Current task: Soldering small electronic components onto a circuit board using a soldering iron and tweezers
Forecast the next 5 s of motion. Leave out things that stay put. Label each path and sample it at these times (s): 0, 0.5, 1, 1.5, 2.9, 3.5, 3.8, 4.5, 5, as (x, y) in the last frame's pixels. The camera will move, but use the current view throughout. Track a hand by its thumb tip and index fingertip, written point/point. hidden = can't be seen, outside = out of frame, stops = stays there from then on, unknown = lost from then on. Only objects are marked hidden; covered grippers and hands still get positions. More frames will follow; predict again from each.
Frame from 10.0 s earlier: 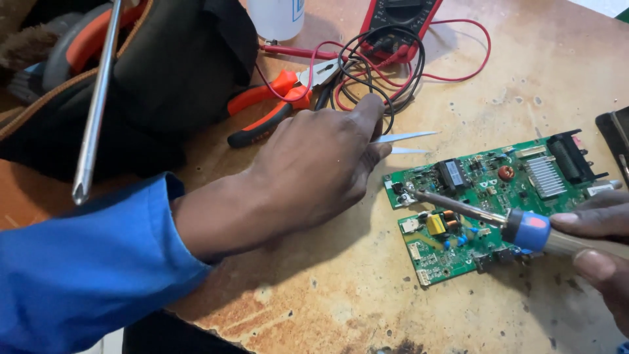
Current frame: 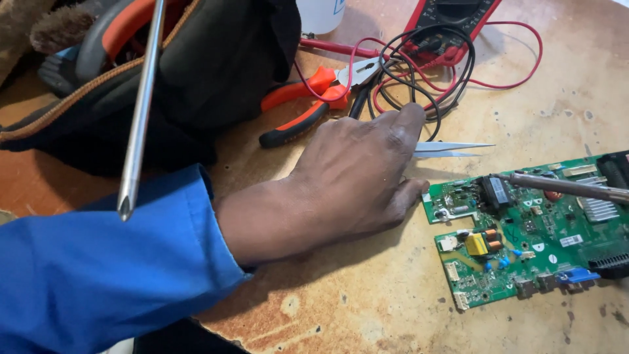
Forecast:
blue-handled soldering iron: hidden hidden outside outside (610, 199) (591, 192) (582, 186) outside outside
metal tweezers: (439, 149) (438, 150) (440, 148) (448, 148) (477, 181) (479, 182) (479, 182) (515, 149) (518, 189)
left hand: (421, 185)/(406, 138) (423, 186)/(404, 144) (427, 182)/(404, 149) (441, 173)/(414, 151) (458, 218)/(436, 178) (460, 221)/(434, 180) (462, 222)/(437, 180) (490, 178)/(465, 164) (502, 215)/(472, 180)

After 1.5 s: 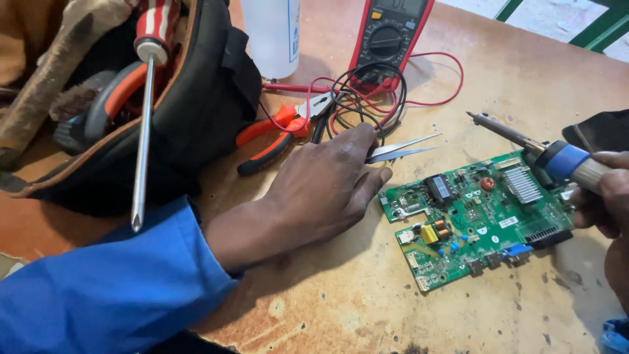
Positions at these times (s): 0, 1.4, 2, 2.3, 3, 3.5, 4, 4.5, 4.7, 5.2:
green circuit board: (475, 218) (473, 219) (472, 217) (472, 214) (478, 213) (481, 220) (460, 222) (456, 219) (458, 216) (481, 210)
blue-handled soldering iron: (566, 162) (518, 176) (512, 175) (511, 172) (564, 150) (562, 152) (566, 151) (555, 156) (569, 151) (595, 136)
metal tweezers: (390, 152) (414, 175) (415, 176) (415, 176) (439, 147) (456, 180) (436, 146) (417, 113) (418, 105) (421, 129)
left hand: (387, 174)/(364, 158) (404, 208)/(383, 177) (406, 210)/(382, 179) (407, 210)/(384, 179) (425, 172)/(405, 164) (447, 204)/(419, 177) (460, 166)/(398, 183) (401, 136)/(398, 116) (396, 131)/(391, 118) (401, 147)/(388, 141)
right hand: (609, 175)/(596, 157) (511, 218)/(504, 189) (505, 224)/(506, 194) (499, 226)/(503, 194) (541, 200)/(551, 168) (526, 218)/(544, 168) (519, 208)/(543, 163) (499, 219)/(538, 166) (510, 213)/(553, 157) (532, 184)/(577, 147)

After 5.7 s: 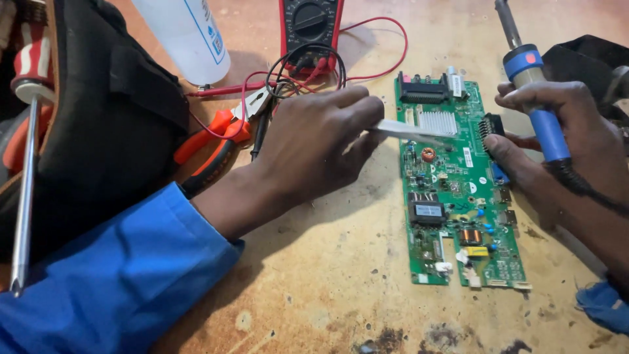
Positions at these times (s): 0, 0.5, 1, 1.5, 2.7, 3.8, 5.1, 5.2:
green circuit board: (454, 185) (476, 196) (458, 191) (483, 189) (472, 207) (439, 232) stops
blue-handled soldering iron: (527, 72) (543, 73) (506, 115) (535, 90) (564, 86) (494, 122) (498, 117) (499, 117)
metal tweezers: (403, 130) (391, 117) (366, 91) (409, 196) (433, 138) (323, 105) (353, 142) (353, 142)
left hand: (376, 130)/(368, 128) (357, 119)/(353, 120) (346, 98)/(338, 95) (416, 166)/(417, 148) (416, 150)/(391, 148) (320, 115)/(296, 123) (285, 193)/(307, 177) (278, 171)/(299, 173)
right hand: (487, 135)/(516, 94) (520, 134)/(537, 93) (444, 251)/(490, 128) (509, 237)/(531, 111) (570, 154)/(595, 105) (478, 181)/(494, 147) (478, 179)/(496, 141) (479, 182)/(496, 142)

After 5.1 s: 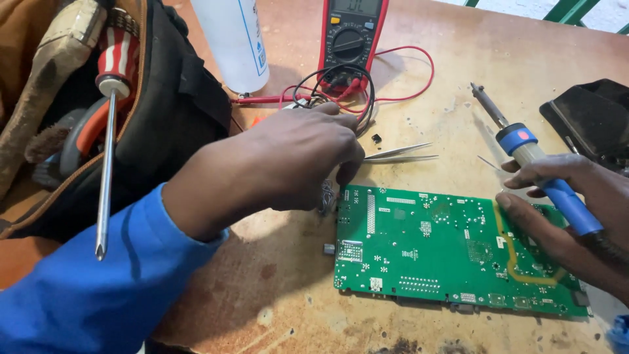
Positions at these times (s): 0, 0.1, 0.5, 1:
blue-handled soldering iron: (522, 147) (523, 147) (523, 146) (539, 142)
bundle of solder wire: (325, 198) (325, 198) (330, 194) (392, 149)
left hand: (314, 198)/(337, 185) (310, 177)/(330, 181) (312, 172)/(324, 184) (387, 151)/(384, 138)
right hand: (499, 203)/(518, 169) (500, 205)/(518, 169) (500, 205)/(518, 167) (513, 195)/(547, 163)

